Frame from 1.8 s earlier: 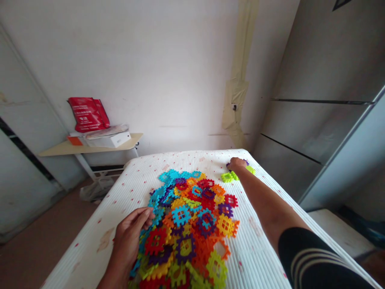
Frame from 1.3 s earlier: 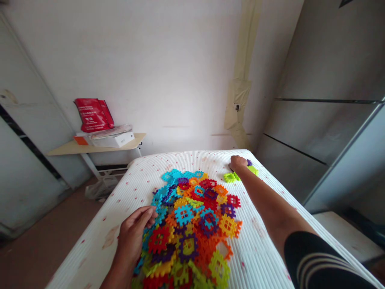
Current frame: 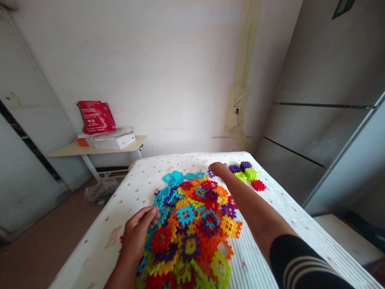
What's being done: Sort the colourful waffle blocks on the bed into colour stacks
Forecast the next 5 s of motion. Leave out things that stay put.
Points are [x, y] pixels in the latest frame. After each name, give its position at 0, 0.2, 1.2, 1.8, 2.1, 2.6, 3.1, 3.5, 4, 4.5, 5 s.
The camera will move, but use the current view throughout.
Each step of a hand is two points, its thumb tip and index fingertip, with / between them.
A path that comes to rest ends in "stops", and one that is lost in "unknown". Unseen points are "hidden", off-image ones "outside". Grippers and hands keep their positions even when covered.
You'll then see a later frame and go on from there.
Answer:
purple square waffle block: [211, 173] [212, 172] hidden hidden hidden [247, 164] stops
purple open-frame waffle block: [211, 196] [211, 196] [211, 196] [211, 196] [211, 196] [211, 196] [212, 195] [225, 195] [239, 196] [239, 173] [224, 169]
right hand: [213, 170]/[209, 169] [215, 170]/[213, 167] [234, 168]/[238, 164] [233, 170]/[238, 166] [233, 169]/[237, 167] [220, 186]/[216, 183] [215, 199]/[213, 198] [233, 183]/[229, 186] [241, 191]/[240, 187] [240, 181]/[235, 170] [229, 172]/[223, 165]

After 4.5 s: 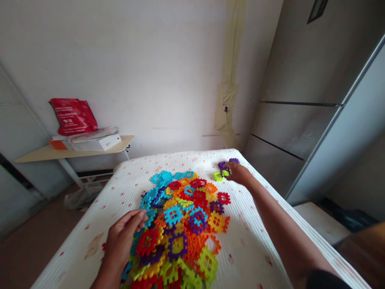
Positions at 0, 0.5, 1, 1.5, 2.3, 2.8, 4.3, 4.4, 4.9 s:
purple open-frame waffle block: [226, 169] [213, 167] stops
purple window waffle block: [217, 207] [217, 207] [217, 207] [217, 207] [227, 164] stops
left hand: [144, 213]/[145, 213] [142, 212]/[143, 213] [141, 213]/[142, 213] [141, 211]/[141, 210] [112, 217]/[111, 218] [109, 223]/[108, 228] [154, 206]/[160, 194] [153, 207]/[160, 195] [156, 201]/[157, 197]
right hand: [228, 178]/[223, 167] [218, 170]/[212, 163] [218, 171]/[212, 167] [216, 189]/[210, 184] [227, 170]/[228, 165] [222, 165]/[225, 163] [224, 202]/[223, 203] stops

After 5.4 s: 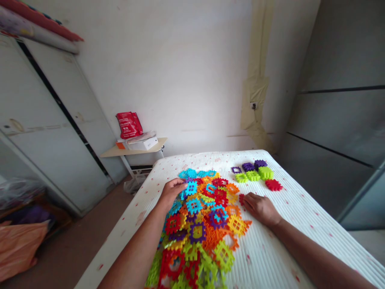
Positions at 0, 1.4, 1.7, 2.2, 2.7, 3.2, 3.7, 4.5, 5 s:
purple square waffle block: [183, 193] [221, 191] [234, 172] [246, 165] stops
purple square waffle block: hidden hidden hidden [178, 186] [178, 186] [178, 186] [184, 184] [191, 181] [195, 179]
left hand: [188, 184]/[185, 186] [219, 192]/[216, 192] [210, 179]/[207, 177] unknown
right hand: [245, 201]/[246, 205] [227, 201]/[223, 190] [235, 180]/[236, 174] [247, 166]/[250, 164] [247, 167]/[250, 165] [237, 187]/[240, 191] [242, 197]/[243, 200] stops

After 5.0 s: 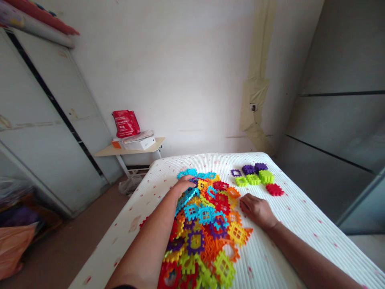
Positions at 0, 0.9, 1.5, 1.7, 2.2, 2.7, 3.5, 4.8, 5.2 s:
purple square waffle block: [194, 181] [191, 189] [189, 202] [184, 203] hidden hidden hidden hidden hidden
purple open-frame waffle block: hidden hidden [204, 201] [204, 201] [203, 201] [232, 185] [262, 210] [233, 171] [232, 171]
left hand: [195, 186]/[196, 179] [195, 195]/[199, 183] [195, 206]/[197, 194] [190, 204]/[190, 192] [185, 209]/[189, 199] [178, 205]/[182, 201] [180, 206]/[183, 203] stops
right hand: [243, 202]/[243, 206] [243, 202]/[243, 206] [243, 201]/[243, 206] [244, 202]/[243, 206] [212, 202]/[213, 195] [234, 191]/[233, 181] [264, 213]/[269, 208] [235, 173]/[238, 172] [235, 174]/[237, 173]

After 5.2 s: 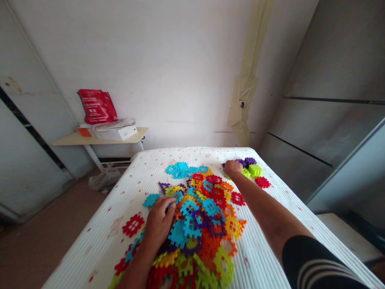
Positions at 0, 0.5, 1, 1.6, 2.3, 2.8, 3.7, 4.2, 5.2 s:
purple open-frame waffle block: hidden [183, 188] [185, 184] [228, 165] [226, 165] [225, 165] hidden hidden [207, 163]
right hand: [227, 168]/[229, 166] [194, 175]/[189, 175] [186, 179]/[184, 177] [228, 159]/[224, 159] [226, 163]/[223, 163] [225, 163]/[223, 163] [221, 168]/[225, 162] [216, 165]/[217, 159] [212, 167]/[206, 161]

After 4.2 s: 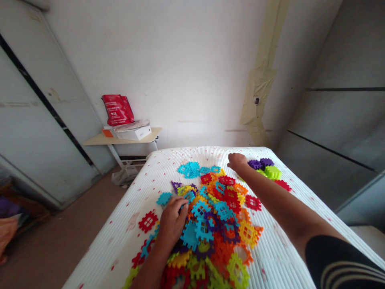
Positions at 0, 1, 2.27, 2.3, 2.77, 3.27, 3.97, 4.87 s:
purple open-frame waffle block: hidden [218, 163] [239, 166] stops
purple triangular waffle block: [176, 185] [176, 185] [176, 185] [176, 185] [176, 185] [199, 175] [226, 164] [228, 166]
right hand: [228, 165]/[229, 159] [224, 167]/[217, 161] [243, 169]/[232, 164] [243, 170]/[232, 164] [218, 168]/[212, 163] [170, 190]/[172, 182] [229, 165]/[224, 161] [225, 169]/[219, 164]

